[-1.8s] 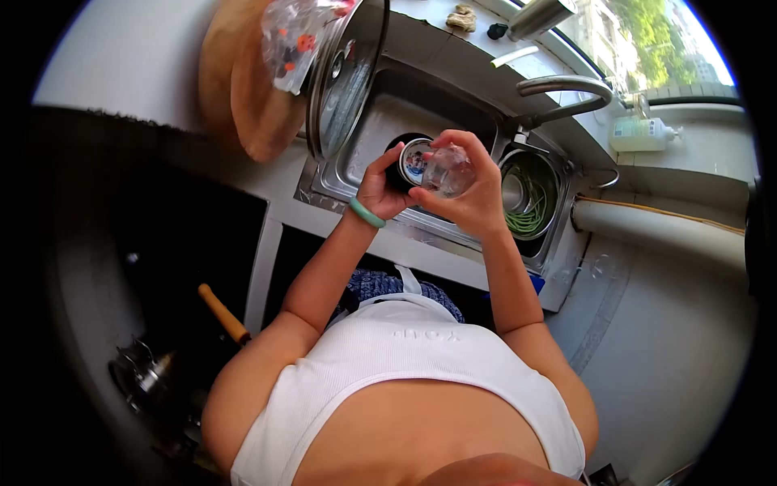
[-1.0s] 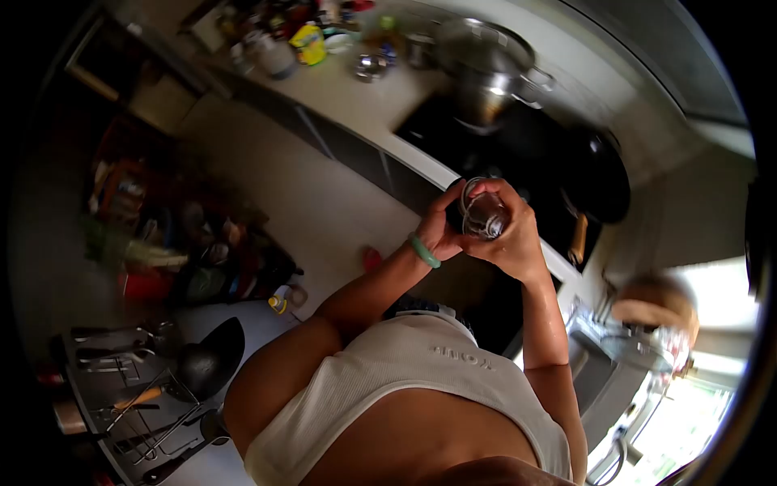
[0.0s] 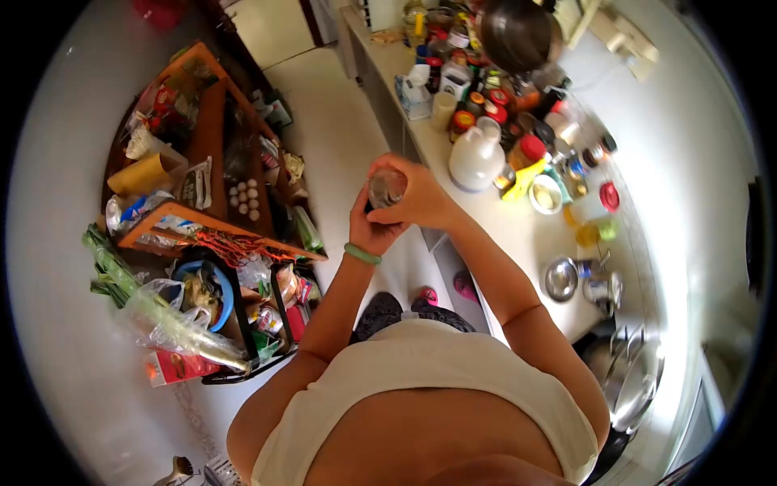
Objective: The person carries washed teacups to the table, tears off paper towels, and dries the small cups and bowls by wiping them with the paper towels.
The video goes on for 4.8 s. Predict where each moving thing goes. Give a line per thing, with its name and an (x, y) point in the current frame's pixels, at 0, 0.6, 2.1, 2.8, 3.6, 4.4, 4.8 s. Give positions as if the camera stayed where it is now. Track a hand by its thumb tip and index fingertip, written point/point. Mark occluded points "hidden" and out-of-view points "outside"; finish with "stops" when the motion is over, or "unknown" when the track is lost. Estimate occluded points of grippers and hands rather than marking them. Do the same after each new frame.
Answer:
porcelain teacup with black saucer: (381, 198) (290, 52) outside outside (187, 20) (144, 54) (130, 75)
larger clear glass cup: (387, 187) (283, 29) outside outside (182, 18) (140, 54) (127, 72)
left hand: (364, 181)/(388, 171) (277, 44)/(289, 41) outside outside (182, 25)/(184, 24) (140, 59)/(142, 58) (126, 80)/(130, 79)
right hand: (376, 214)/(376, 172) (274, 38)/(276, 26) outside outside (183, 17)/(179, 21) (141, 54)/(139, 56) (126, 73)/(125, 75)

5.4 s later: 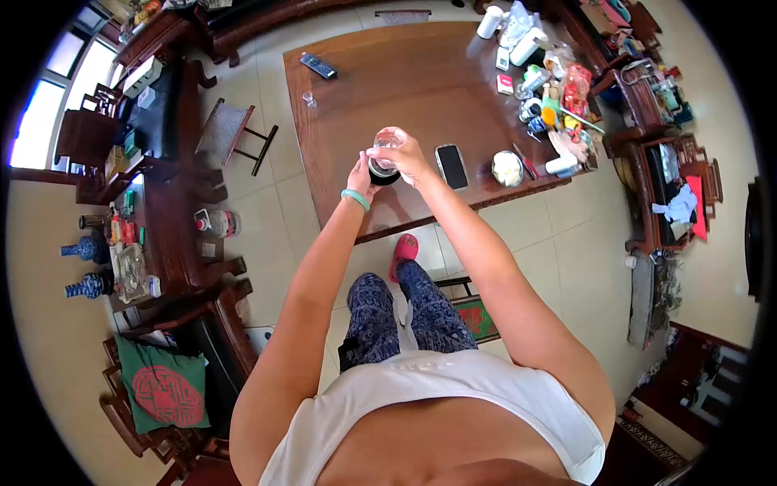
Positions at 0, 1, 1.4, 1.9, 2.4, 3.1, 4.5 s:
porcelain teacup with black saucer: (382, 170) (378, 153) (379, 150) (380, 141) stops
larger clear glass cup: (387, 146) (392, 119) (414, 122) (411, 115) (407, 128) (408, 138) (408, 128)
left hand: (362, 147)/(376, 147) (367, 143)/(366, 145) (363, 141)/(362, 145) (410, 109)/(411, 104) (403, 117)/(405, 114) (400, 128)/(397, 125) (181, 112)/(185, 105)
right hand: (370, 148)/(378, 129) (383, 116)/(385, 111) (412, 109)/(408, 114) (414, 97)/(401, 107) (414, 117)/(411, 126) (412, 140)/(411, 139) (196, 100)/(198, 98)

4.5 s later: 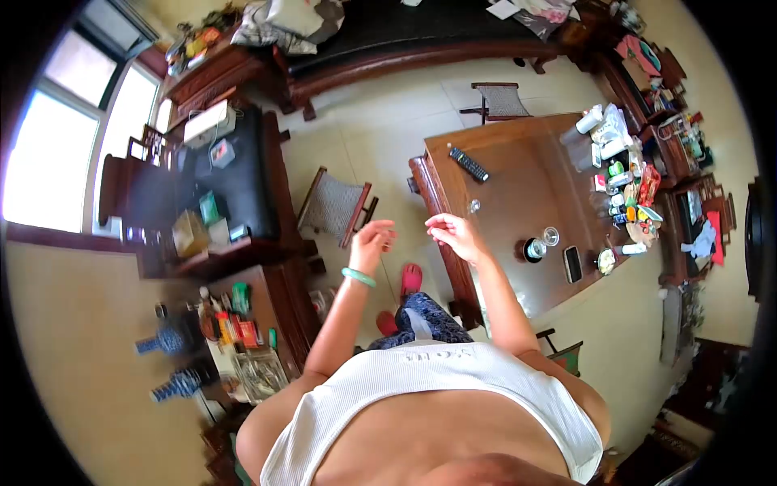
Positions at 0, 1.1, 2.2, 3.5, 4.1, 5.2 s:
white paper towel roll: (412, 2) (412, 2) outside (521, 34) (536, 53) (545, 60)
white paper towel sheet: hidden hidden hidden hidden (544, 56) (515, 68)
left hand: (386, 229)/(390, 220) (405, 5)/(409, 4) (425, 4)/outside (521, 31)/(530, 38) (550, 48)/(548, 64) (547, 60)/(558, 81)
right hand: (431, 229)/(426, 224) (442, 34)/(441, 35) (460, 21)/(459, 23) (534, 29)/(536, 46) (555, 61)/(562, 65) (520, 66)/(519, 77)

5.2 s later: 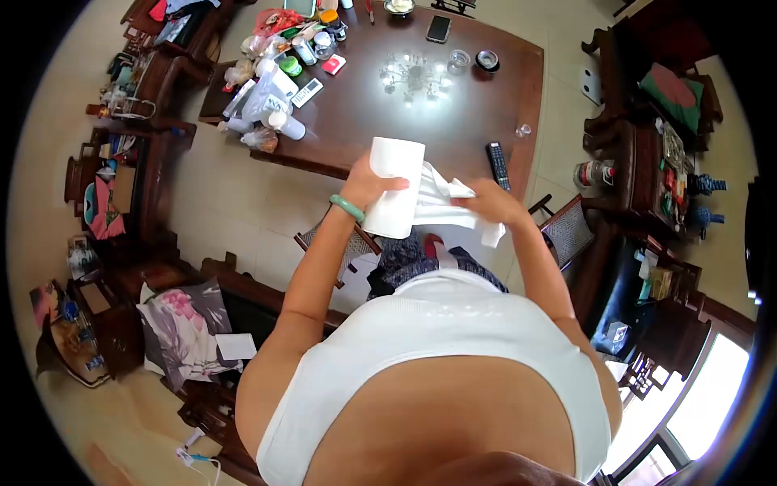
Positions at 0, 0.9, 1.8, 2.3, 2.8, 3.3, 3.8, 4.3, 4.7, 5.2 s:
larger clear glass cup: (459, 62) (459, 62) (459, 62) (469, 71) (415, 162) (407, 162) (426, 164) stops
small clear glass cup: hidden hidden hidden hidden hidden hidden (420, 167) (416, 165) (403, 132) (399, 125)
white paper towel roll: (393, 187) (338, 85) (340, 92) stops
white paper towel sheet: (455, 204) (483, 178) (492, 213) (439, 204) (419, 172) (420, 159) (432, 164) stops
left hand: (406, 180)/(401, 146) (347, 89)/(322, 82) (476, 58)/(466, 34) (481, 81)/(480, 65) (418, 176)/(434, 155) (408, 179)/(424, 155) (419, 175)/(431, 162) (420, 166)/(422, 162) (408, 130)/(408, 126) (400, 127)/(401, 121)
right hand: (455, 199)/(455, 191) (489, 188)/(487, 178) (513, 230)/(511, 211) (456, 211)/(458, 197) (431, 169)/(428, 157) (426, 160)/(423, 148) (449, 156)/(446, 147) (446, 155)/(439, 147) (450, 161)/(440, 147) (449, 163)/(439, 150)

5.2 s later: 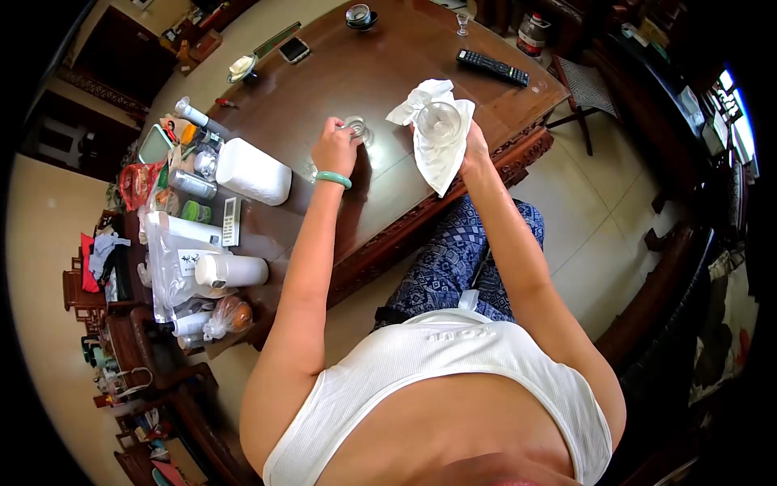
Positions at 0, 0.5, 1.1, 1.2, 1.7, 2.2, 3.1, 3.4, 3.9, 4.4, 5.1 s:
larger clear glass cup: (438, 123) (429, 132) (414, 127) (414, 130) (407, 139) (405, 143) (407, 150) (400, 135) (409, 145) (455, 132) (440, 137)
white paper towel sheet: (436, 134) (439, 156) (452, 132) (462, 123) (431, 122) (423, 118) (422, 130) (427, 120) (430, 145) (466, 120) (449, 130)
left hand: (360, 138)/(353, 131) (447, 153)/(430, 105) (437, 142)/(413, 103) (433, 146)/(411, 106) (425, 136)/(409, 105) (424, 156)/(410, 110) (386, 122)/(417, 117) (380, 128)/(410, 115) (390, 119)/(425, 124) (443, 144)/(440, 143) (446, 154)/(445, 146)
right hand: (454, 101)/(428, 99) (440, 114)/(423, 110) (459, 111)/(460, 111) (473, 111)/(481, 100) (425, 163)/(407, 147) (435, 168)/(410, 149) (434, 177)/(417, 159) (431, 171)/(411, 157) (444, 168)/(428, 160) (482, 100)/(458, 97) (460, 105)/(445, 101)

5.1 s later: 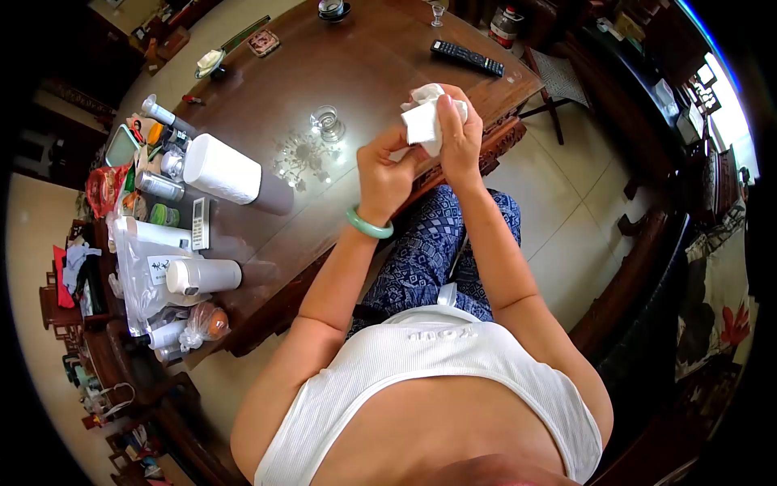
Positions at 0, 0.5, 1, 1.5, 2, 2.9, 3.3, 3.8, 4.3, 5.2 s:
larger clear glass cup: (419, 125) (439, 129) (445, 123) (455, 137) (464, 147) (438, 102) (401, 92) (394, 90) stops
small clear glass cup: (325, 120) (325, 120) (325, 120) (325, 120) (325, 120) (325, 120) (325, 120) (325, 120) (324, 118) (419, 156)
white paper towel sheet: (429, 118) (456, 111) (468, 137) (483, 130) (479, 132) (469, 165) (492, 188) (487, 191) (467, 187) (434, 135)
left hand: (425, 143)/(424, 135) (434, 154)/(427, 146) (444, 150)/(437, 146) (445, 141)/(456, 143) (458, 163)/(460, 163) (433, 121)/(436, 125) (396, 100)/(398, 103) (394, 98)/(393, 78) (341, 119)/(309, 101) (435, 163)/(427, 133)
right hand: (440, 92)/(424, 89) (460, 103)/(436, 94) (474, 122)/(470, 96) (499, 117)/(487, 103) (482, 105)/(459, 112) (478, 151)/(461, 143) (496, 176)/(482, 166) (496, 173)/(479, 167) (480, 183)/(467, 159) (426, 141)/(425, 128)

